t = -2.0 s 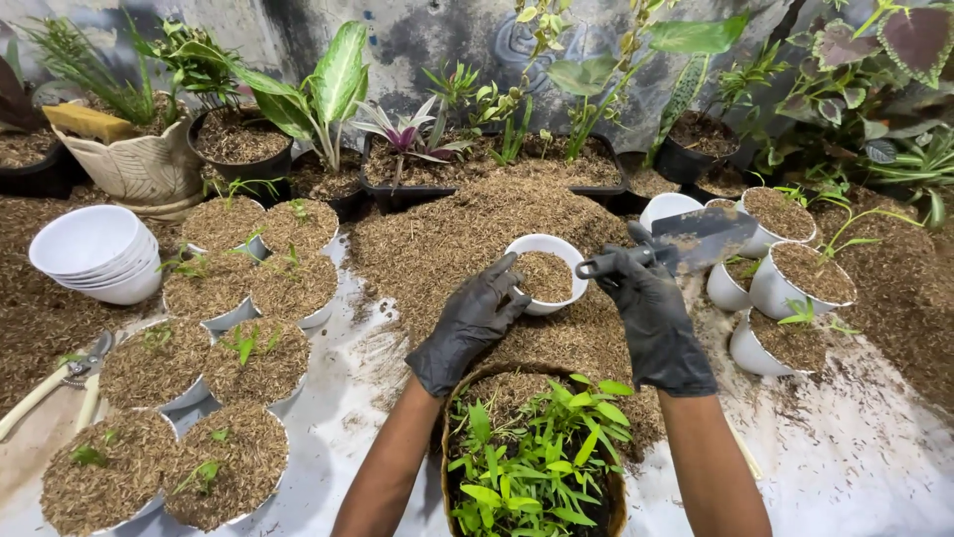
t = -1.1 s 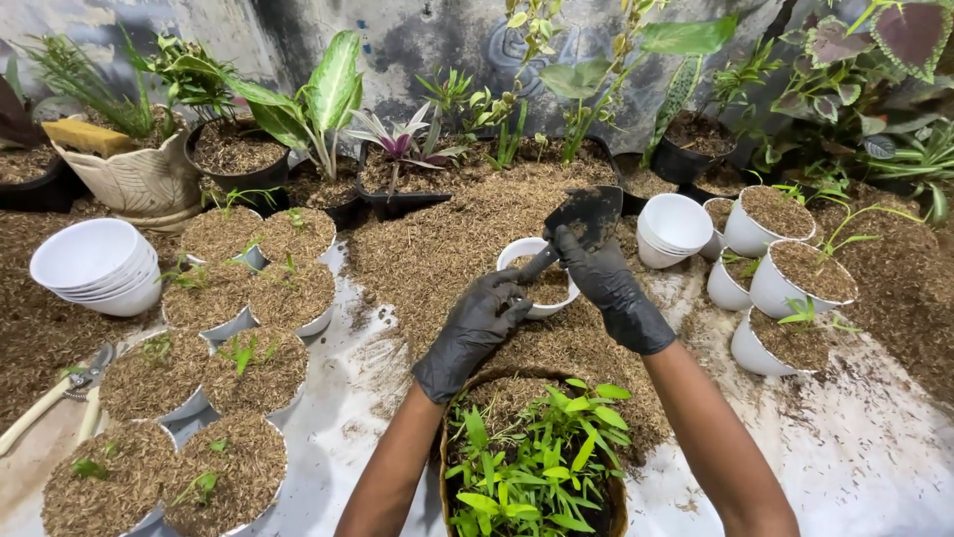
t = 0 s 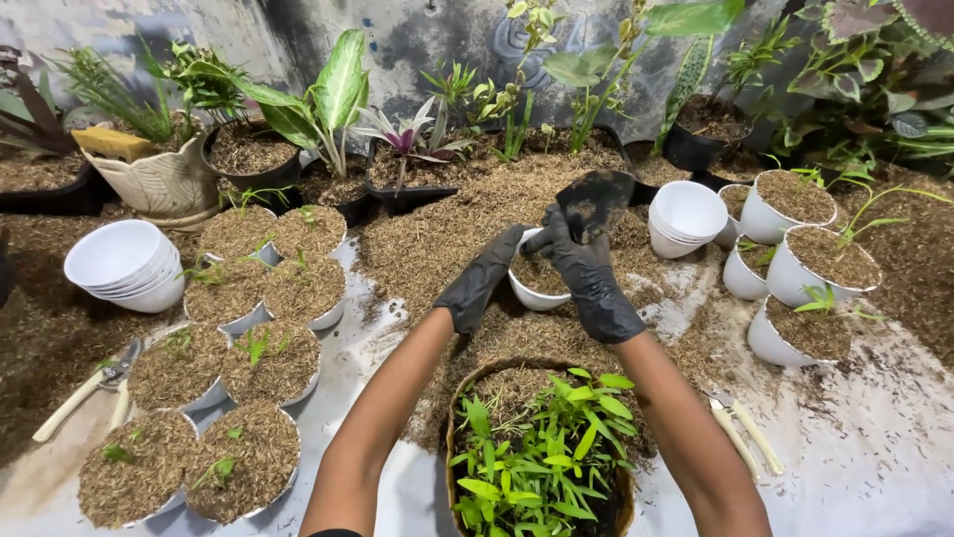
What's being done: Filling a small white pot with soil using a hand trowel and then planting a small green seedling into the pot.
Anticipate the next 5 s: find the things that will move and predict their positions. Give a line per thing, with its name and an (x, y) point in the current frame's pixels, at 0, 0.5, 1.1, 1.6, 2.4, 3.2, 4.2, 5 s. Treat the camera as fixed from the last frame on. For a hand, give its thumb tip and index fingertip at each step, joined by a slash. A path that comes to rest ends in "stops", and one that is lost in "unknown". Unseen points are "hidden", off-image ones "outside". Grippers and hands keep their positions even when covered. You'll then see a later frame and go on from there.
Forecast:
black hand trowel: (584, 212) (554, 217) (606, 236) (591, 241) (583, 259) (590, 232) (581, 239) (574, 229)
left hand: (526, 226)/(531, 227) (505, 247)/(516, 250) (527, 250)/(531, 250) (528, 267)/(537, 257) (530, 267)/(535, 256) (536, 258)/(534, 239) (535, 252)/(530, 236) (543, 255)/(543, 232)
right hand: (555, 210)/(555, 211) (530, 232)/(538, 214) (564, 220)/(566, 227) (569, 231)/(582, 221) (572, 243)/(572, 246) (559, 238)/(563, 268) (547, 252)/(548, 283) (545, 246)/(542, 266)

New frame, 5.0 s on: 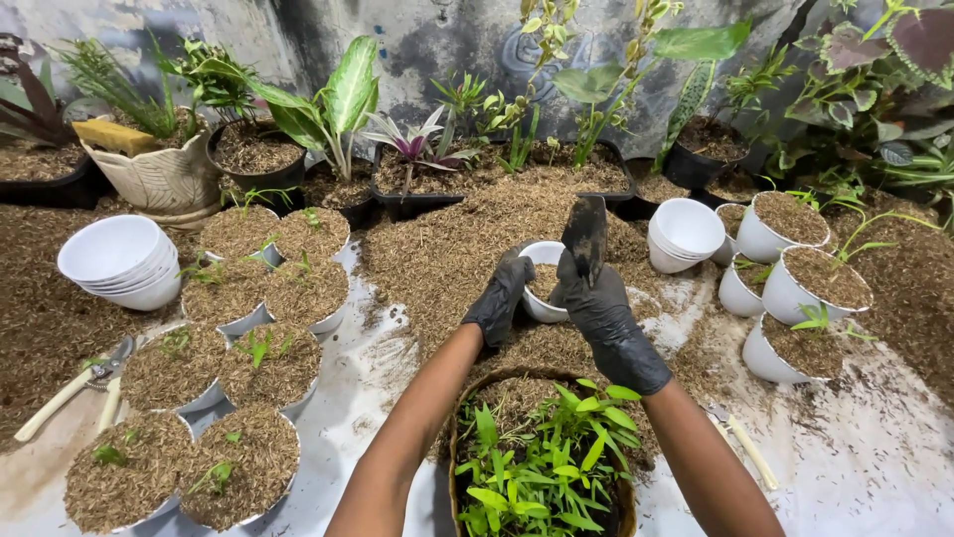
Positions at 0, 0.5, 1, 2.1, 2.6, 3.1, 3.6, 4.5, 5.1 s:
black hand trowel: (583, 243) (579, 231) (563, 237) (601, 234) (609, 246) (576, 244) (592, 242) (602, 235) (616, 232)
left hand: (547, 267)/(547, 244) (536, 267)/(535, 245) (535, 260)/(545, 260) (528, 245)/(538, 260) (526, 256)/(535, 269) (527, 244)/(540, 252) (537, 247)/(549, 259) (537, 248)/(537, 255) (542, 247)/(541, 258)
right hand: (555, 259)/(550, 278) (544, 250)/(542, 263) (532, 254)/(531, 267) (572, 230)/(571, 234) (574, 249)/(570, 244) (537, 248)/(536, 255) (567, 235)/(563, 230) (577, 227)/(574, 226) (582, 242)/(587, 260)

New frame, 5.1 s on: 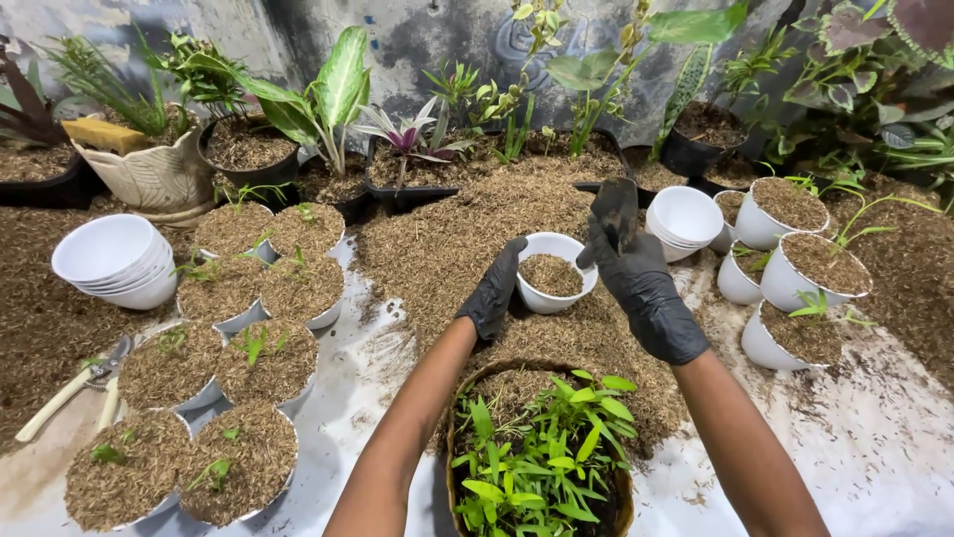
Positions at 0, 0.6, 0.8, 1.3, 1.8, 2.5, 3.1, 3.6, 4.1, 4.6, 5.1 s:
black hand trowel: (611, 219) (600, 228) (588, 229) (590, 225) (583, 226) (596, 228) (593, 230) (603, 227) (599, 242) (609, 230) (610, 234)
right hand: (577, 230)/(582, 248) (565, 285)/(577, 259) (555, 259)/(562, 263) (568, 234)/(573, 244) (551, 239)/(558, 245) (568, 246)/(575, 249) (560, 239)/(567, 245) (577, 231)/(579, 225) (567, 243)/(565, 239) (578, 235)/(579, 227) (571, 242)/(560, 265)

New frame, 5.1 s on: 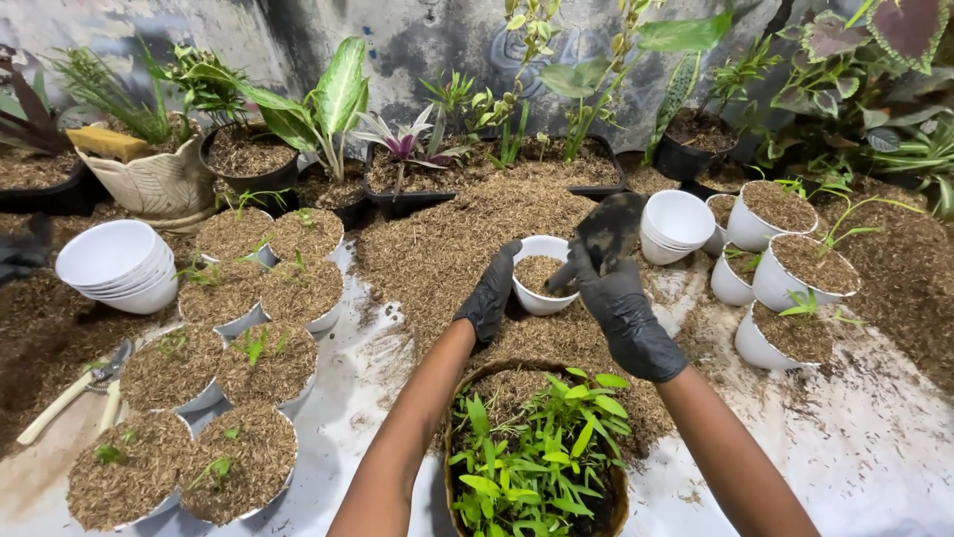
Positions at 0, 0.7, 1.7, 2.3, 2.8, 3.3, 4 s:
black hand trowel: (601, 237) (608, 233) (565, 248) (595, 233) (582, 251) (578, 248) (608, 243)
left hand: (521, 246)/(523, 259) (522, 243)/(529, 258) (531, 235)/(540, 249) (534, 241)/(536, 254) (527, 243)/(531, 253) (521, 245)/(528, 259) (525, 241)/(532, 252)
right hand: (563, 245)/(553, 268) (580, 247)/(580, 254) (537, 250)/(533, 248) (562, 240)/(564, 244) (552, 269)/(560, 272) (526, 257)/(529, 264) (577, 242)/(581, 231)

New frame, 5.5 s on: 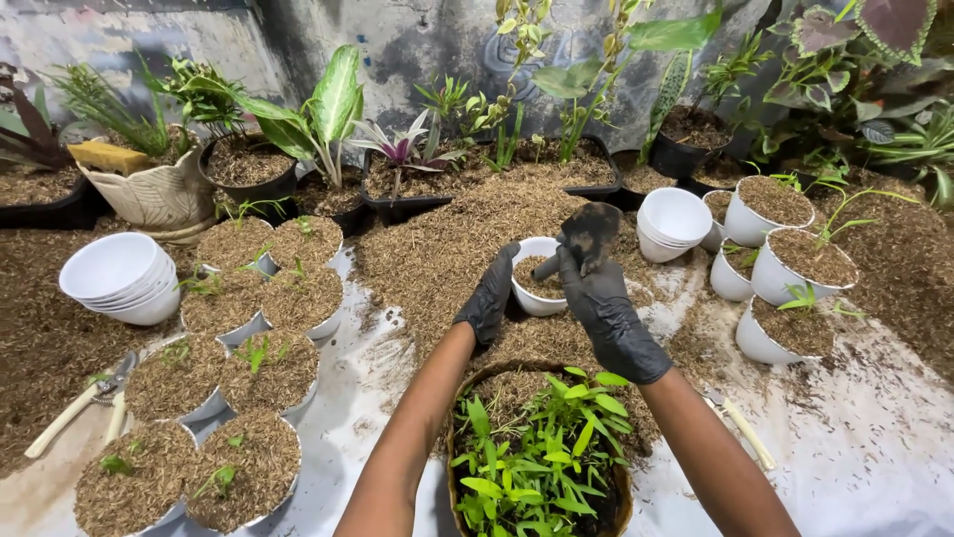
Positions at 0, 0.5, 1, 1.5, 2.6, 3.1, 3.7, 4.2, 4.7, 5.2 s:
black hand trowel: (584, 239) (679, 238) (645, 320) (668, 318) (654, 296) (609, 264) (639, 262) (645, 309) (638, 315) (641, 282)
right hand: (552, 250)/(546, 254) (648, 232)/(635, 229) (636, 325)/(634, 334) (682, 327)/(692, 332) (672, 308)/(674, 315) (612, 278)/(621, 279) (653, 285)/(672, 278) (654, 324)/(661, 326) (653, 330)/(656, 335) (662, 291)/(662, 298)

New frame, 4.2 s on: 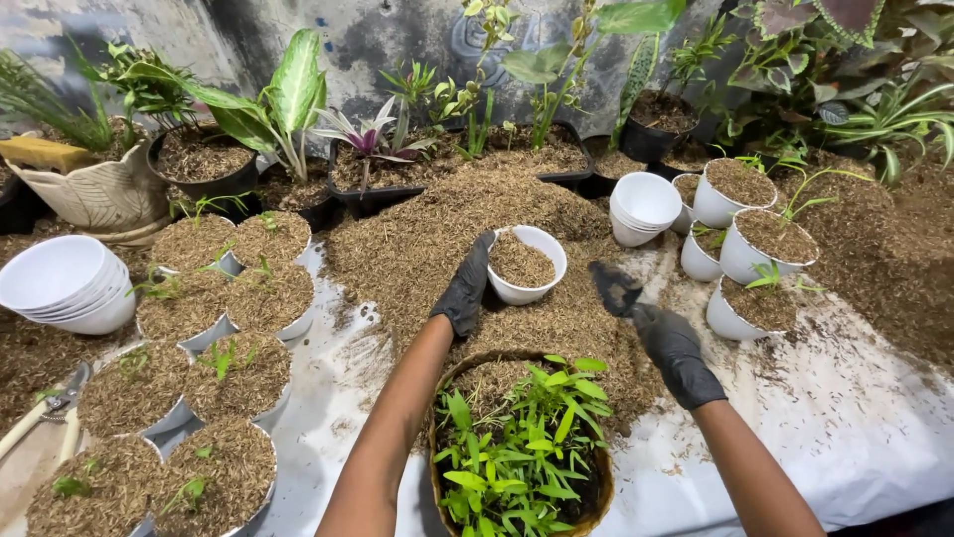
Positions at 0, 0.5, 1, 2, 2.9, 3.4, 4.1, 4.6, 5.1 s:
black hand trowel: (620, 294) (613, 299) (616, 268) (558, 252) (595, 215) (576, 249) (588, 262) (567, 268) (550, 273)
left hand: (489, 244)/(512, 251) (488, 238)/(515, 245) (489, 238)/(513, 243) (492, 231)/(501, 250) (494, 228)/(492, 236) (515, 252)/(484, 222) (511, 296)/(497, 276) (508, 282)/(503, 270) (509, 292)/(503, 247)
right hand: (629, 308)/(635, 309) (628, 314)/(631, 319) (636, 275)/(636, 282) (587, 271)/(600, 257) (620, 248)/(636, 230) (603, 287)/(611, 267) (631, 285)/(619, 257) (613, 274)/(593, 254) (598, 283)/(582, 259)

